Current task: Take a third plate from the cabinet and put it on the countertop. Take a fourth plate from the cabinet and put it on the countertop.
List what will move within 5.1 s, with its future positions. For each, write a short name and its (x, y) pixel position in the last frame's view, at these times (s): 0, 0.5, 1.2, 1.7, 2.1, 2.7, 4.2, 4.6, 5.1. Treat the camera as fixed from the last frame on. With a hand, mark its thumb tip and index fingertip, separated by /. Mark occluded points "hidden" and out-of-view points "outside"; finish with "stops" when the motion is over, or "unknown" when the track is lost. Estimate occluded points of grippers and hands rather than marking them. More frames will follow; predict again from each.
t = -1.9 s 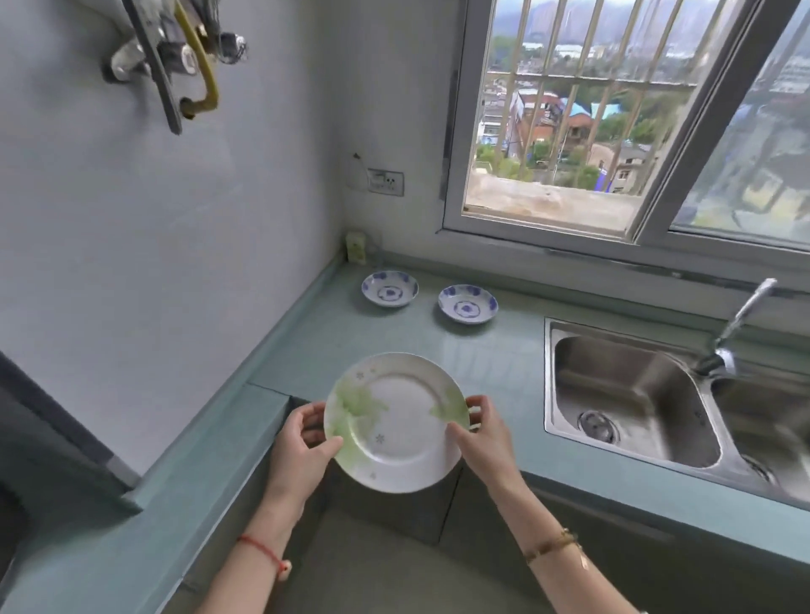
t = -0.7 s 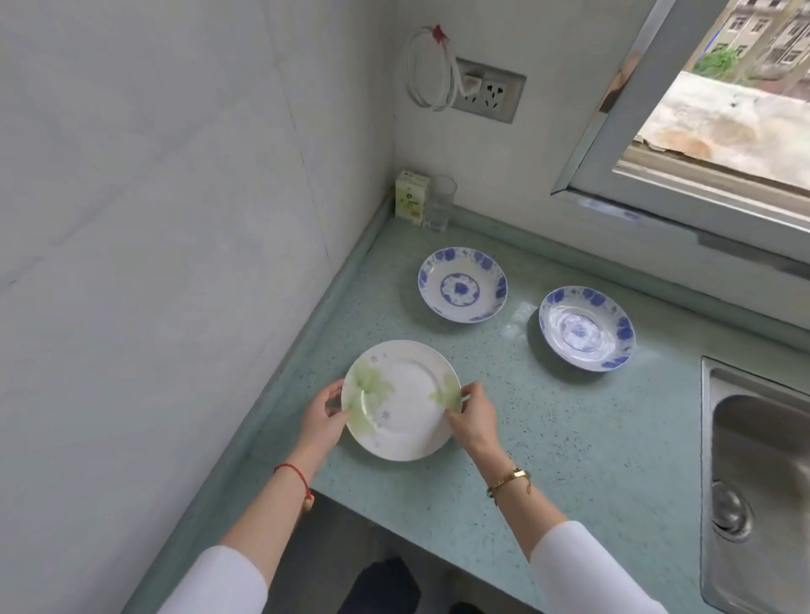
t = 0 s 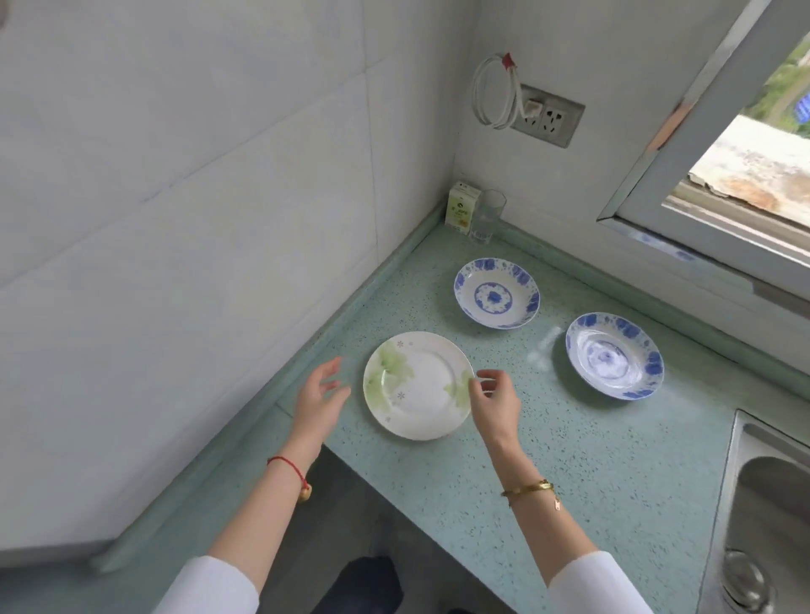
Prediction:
left hand: (346, 388)/(341, 359) outside unknown
right hand: (475, 376)/(479, 374) (367, 550)/(347, 538) unknown

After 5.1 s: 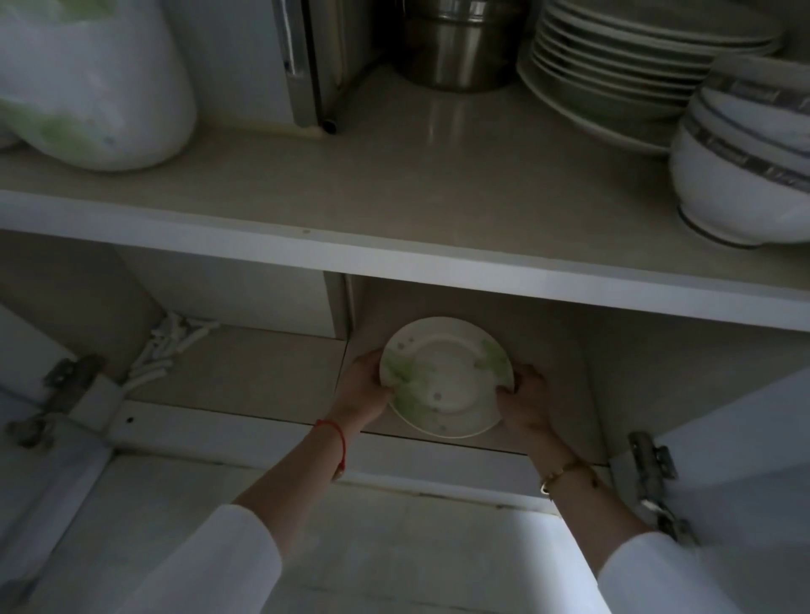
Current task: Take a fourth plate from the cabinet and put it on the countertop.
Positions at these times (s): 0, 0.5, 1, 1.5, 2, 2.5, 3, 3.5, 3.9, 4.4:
white plate with green floral pattern: (447, 377) (383, 446) hidden hidden hidden hidden hidden hidden hidden hidden
left hand: (398, 390)/(406, 369) (279, 503)/(270, 418) unknown
right hand: (503, 392)/(505, 374) (490, 469)/(489, 433) unknown

